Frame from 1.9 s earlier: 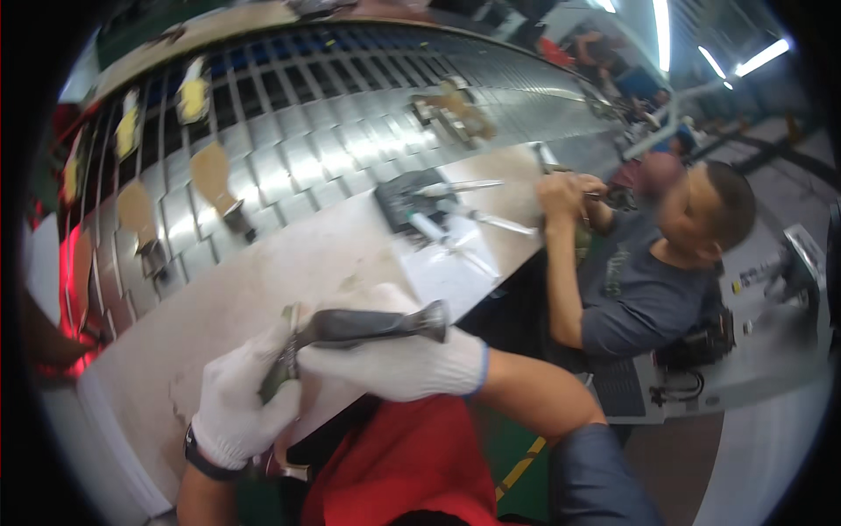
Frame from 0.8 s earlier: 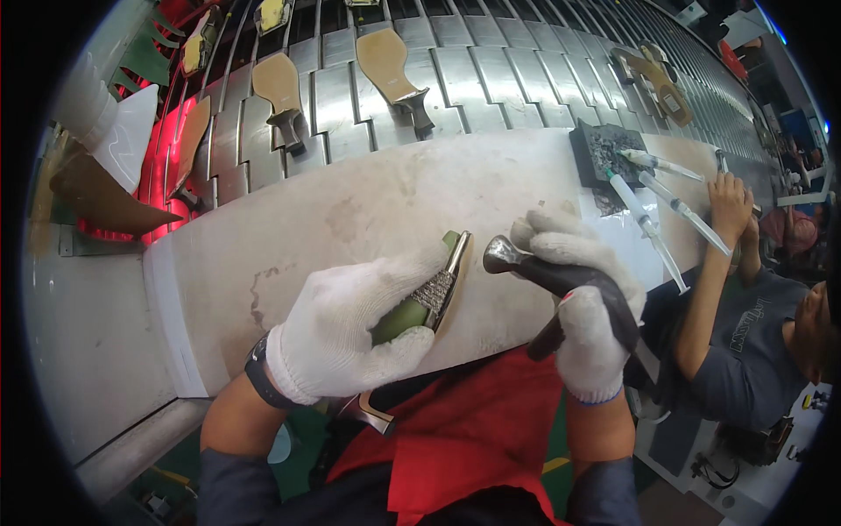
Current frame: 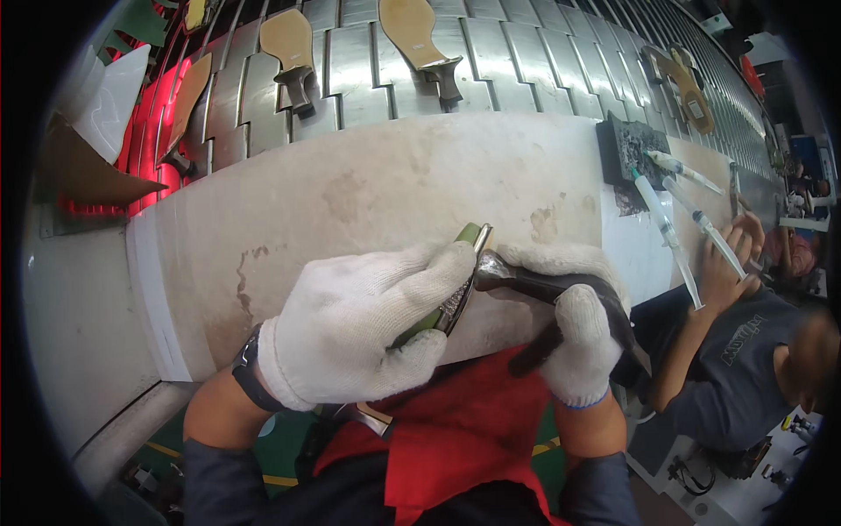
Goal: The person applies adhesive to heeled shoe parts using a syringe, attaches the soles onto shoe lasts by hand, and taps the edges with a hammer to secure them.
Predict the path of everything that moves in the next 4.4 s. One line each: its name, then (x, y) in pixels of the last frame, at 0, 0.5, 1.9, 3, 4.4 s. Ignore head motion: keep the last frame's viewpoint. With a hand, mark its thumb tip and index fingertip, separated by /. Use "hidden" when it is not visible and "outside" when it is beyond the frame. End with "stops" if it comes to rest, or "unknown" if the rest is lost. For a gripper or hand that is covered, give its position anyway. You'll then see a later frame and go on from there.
dark metal shoe hammer: (578, 289) (562, 309) (504, 419) (423, 463) (650, 438)
silver heeled sandal on green last: (427, 322) (442, 304) (432, 327) (402, 338) (460, 399)
left hand: (425, 318)/(478, 244) (409, 327)/(467, 258) (412, 300)/(450, 253) (390, 315)/(404, 267) (477, 416)/(574, 283)
right hand: (573, 287)/(526, 246) (560, 305)/(528, 262) (451, 405)/(461, 366) (382, 447)/(370, 411) (636, 430)/(640, 372)

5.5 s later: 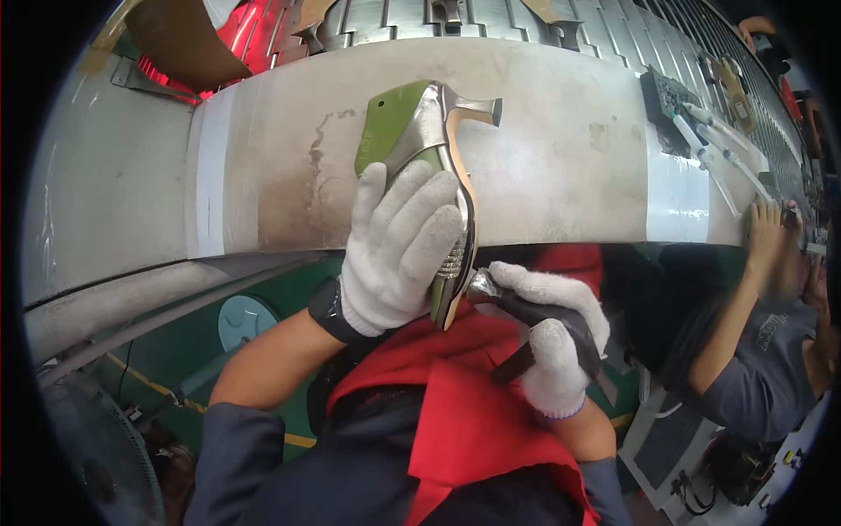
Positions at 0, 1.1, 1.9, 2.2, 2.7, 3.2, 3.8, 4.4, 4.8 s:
dark metal shoe hammer: (549, 322) (544, 359) (571, 286) (577, 183) (567, 128) (532, 99) (559, 127) (592, 219) (595, 219)
silver heeled sandal on green last: (427, 184) (433, 184) (436, 189) (433, 196) (446, 183) (449, 197) (447, 199) (468, 219) (462, 207)
left hand: (448, 240)/(455, 207) (462, 248)/(460, 227) (464, 259)/(457, 256) (469, 266)/(460, 270) (443, 238)/(448, 188) (436, 205)/(441, 109) (438, 227)/(439, 105) (459, 230)/(503, 178) (463, 234)/(504, 173)
right hand: (547, 323)/(523, 273) (486, 382)/(507, 319) (528, 321)/(536, 259) (531, 181)/(533, 202) (597, 92)/(549, 103) (524, 64)/(510, 94) (533, 126)/(503, 123) (599, 199)/(576, 188) (574, 210)/(564, 185)

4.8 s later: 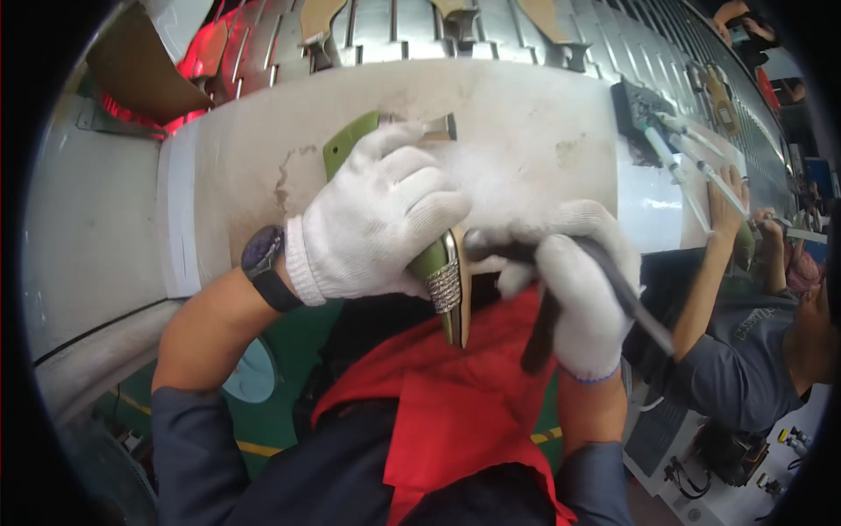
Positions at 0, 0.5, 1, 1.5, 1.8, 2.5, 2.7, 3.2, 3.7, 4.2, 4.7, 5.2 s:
dark metal shoe hammer: (559, 250) (551, 174) stops
silver heeled sandal on green last: (427, 237) (399, 7) outside stops
tan sole with heel: (549, 24) (549, 24) outside outside outside (481, 79) (459, 144) (427, 124) (452, 154) (501, 286) (326, 295) (239, 369)
green last with sandal upper and yellow underside: hidden outside outside outside outside (423, 165) (307, 134) (335, 112) (359, 122) (431, 140) (397, 182) (398, 215)
left hand: (429, 263)/(466, 206) outside (418, 117)/(413, 86) (424, 148)/(419, 106) (429, 160)/(424, 108) (405, 147)/(407, 101) (322, 174)/(301, 115) (261, 110)/(298, 65) (239, 116)/(306, 59) (282, 136)/outside (211, 152)/(260, 18) (242, 424)/(283, 161)
right hand: (536, 245)/(525, 219) (383, 112)/outside outside outside outside (494, 133)/(451, 147) (450, 164)/(416, 170) (429, 156)/(440, 157) (465, 266)/(475, 244) (487, 305)/(477, 277) (361, 331)/(337, 250) (331, 361)/(313, 321)

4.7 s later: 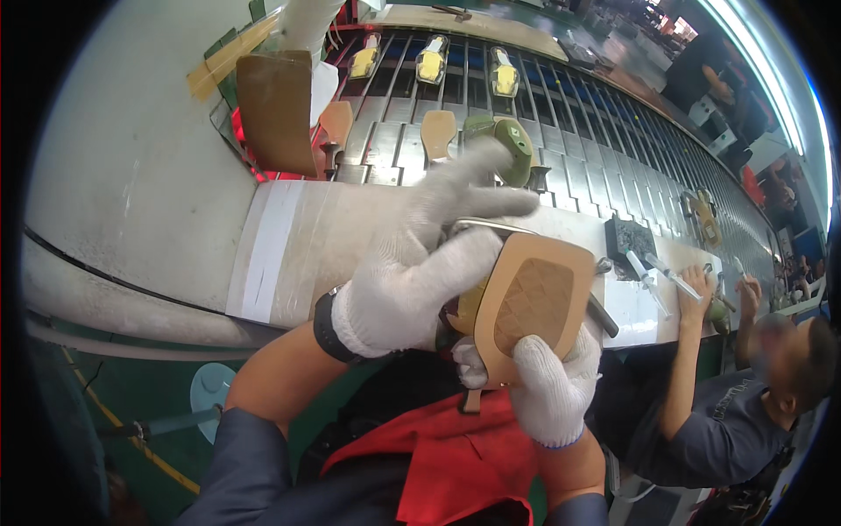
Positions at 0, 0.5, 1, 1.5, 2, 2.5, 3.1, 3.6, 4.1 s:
tan sole with heel: (530, 309) (501, 337) (494, 339) (482, 351) (456, 372) (438, 297) (518, 255) (503, 274) (352, 304)
green last with sandal upper and yellow underside: (470, 283) (473, 304) (469, 307) (507, 309) (456, 333) (474, 228) (504, 255) (505, 237) (415, 292)
left hand: (482, 233)/(512, 179) (495, 361)/(523, 252) (478, 344)/(521, 260) (425, 276)/(514, 270) (433, 302)/(469, 290) (453, 193)/(467, 186) (490, 262)/(505, 187) (473, 221)/(510, 206) (311, 187)/(358, 195)
right hand: (522, 338)/(494, 304) (497, 358)/(466, 346) (491, 362)/(460, 354) (478, 370)/(451, 370) (418, 395)/(421, 395) (431, 347)/(432, 338) (526, 281)/(501, 260) (508, 305)/(487, 283) (387, 355)/(396, 335)

